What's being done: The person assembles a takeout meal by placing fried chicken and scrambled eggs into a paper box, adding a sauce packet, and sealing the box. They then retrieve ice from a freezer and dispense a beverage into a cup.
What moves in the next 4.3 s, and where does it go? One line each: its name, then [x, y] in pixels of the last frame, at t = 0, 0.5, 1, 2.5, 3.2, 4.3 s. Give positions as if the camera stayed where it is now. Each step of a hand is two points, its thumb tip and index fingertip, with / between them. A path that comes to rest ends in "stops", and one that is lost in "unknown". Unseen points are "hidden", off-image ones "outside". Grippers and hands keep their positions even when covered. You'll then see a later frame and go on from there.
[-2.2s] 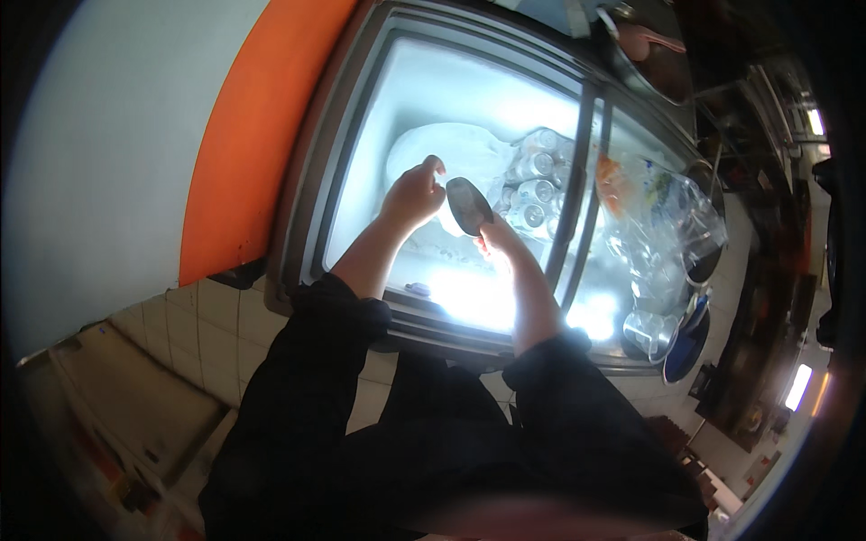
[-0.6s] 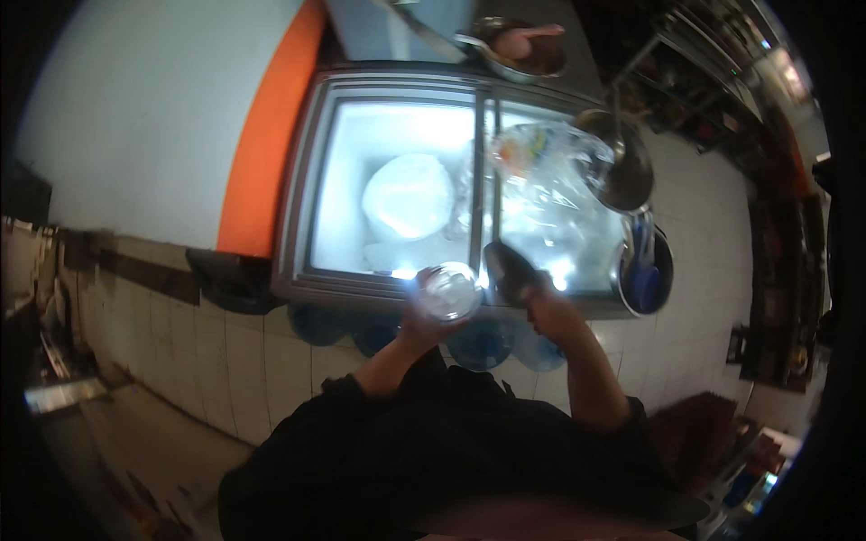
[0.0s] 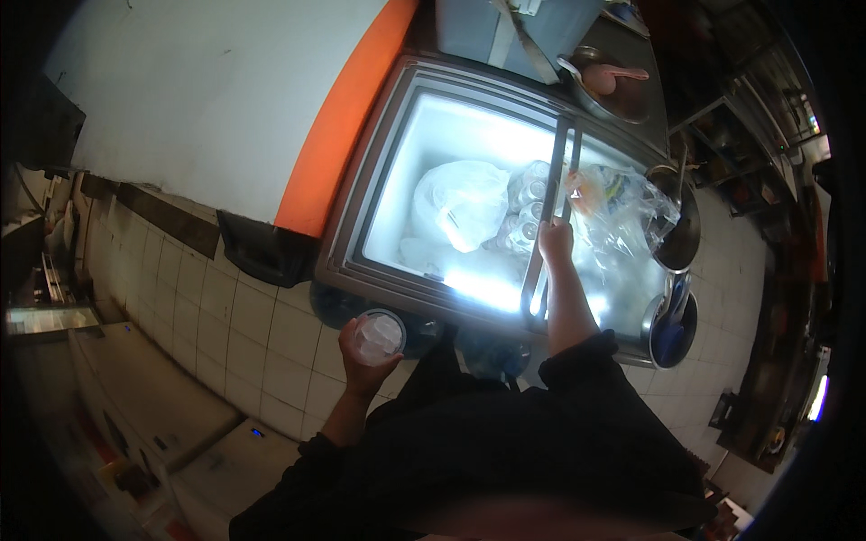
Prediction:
clear plastic cup: [377, 337] [372, 344] [389, 349] [674, 513] [696, 524] outside
sliding glass freezer lid: [602, 243] [506, 207] [472, 192] hidden hidden hidden
left hand: [401, 358]/[352, 321] [396, 362]/[346, 329] [415, 370]/[362, 333] [661, 520]/[687, 502] [713, 479]/[717, 473] [740, 432]/[740, 432]
right hand: [544, 223]/[546, 224] [432, 190]/[431, 195] [378, 179]/[386, 153] [671, 516]/[677, 511] [699, 519]/[694, 528] outside

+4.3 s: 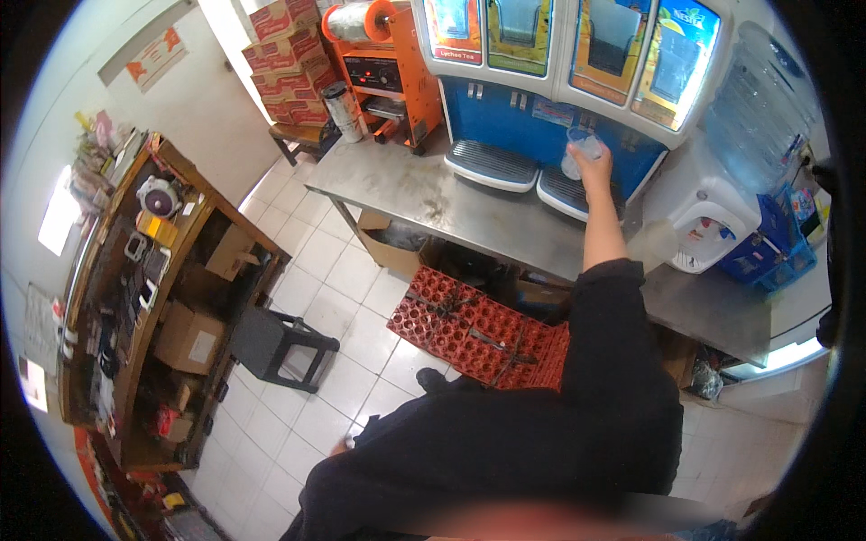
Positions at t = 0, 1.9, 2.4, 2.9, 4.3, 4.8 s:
clear plastic cup: [582, 150] [590, 140] [588, 140] [587, 140] [369, 140] [365, 87]
metal cup sealer tray: [384, 108] [384, 108] [384, 108] [384, 108] [373, 109] [365, 123]
right hand: [570, 148]/[594, 144] [576, 134]/[598, 130] [574, 133]/[586, 130] [573, 137]/[595, 131] [360, 154]/[382, 125] [354, 101]/[379, 75]

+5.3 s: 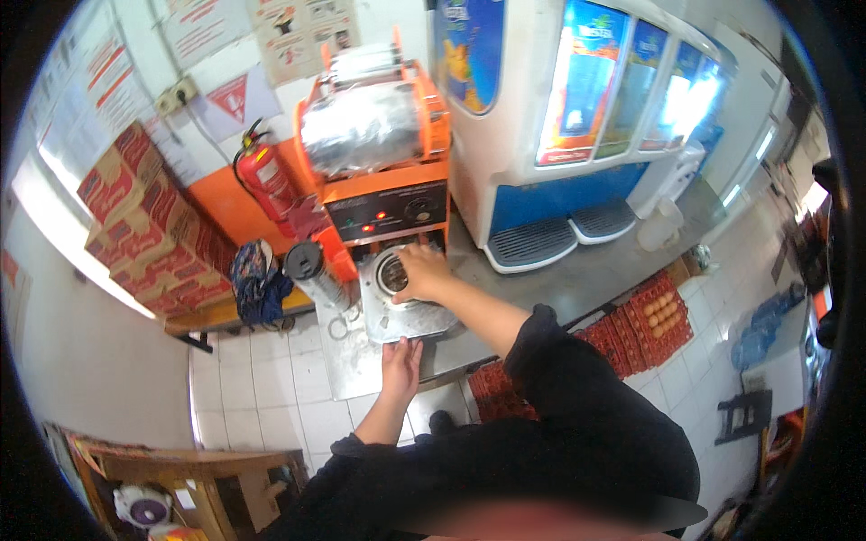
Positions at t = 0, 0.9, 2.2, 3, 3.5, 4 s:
metal cup sealer tray: [405, 298] [383, 250] [416, 249] stops
sealing film roll with orange ends: [361, 128] [361, 128] [335, 119] [343, 126] [374, 128] [335, 122]
left hand: [404, 339]/[399, 329] [376, 266]/[393, 269] [363, 111]/[351, 77] [370, 133]/[373, 77] [384, 135]/[384, 61] [355, 131]/[357, 71]
right hand: [399, 302]/[400, 252] [547, 415]/[553, 393] [521, 409]/[523, 401] [524, 406]/[523, 401] [524, 411]/[522, 407] [520, 413]/[517, 410]

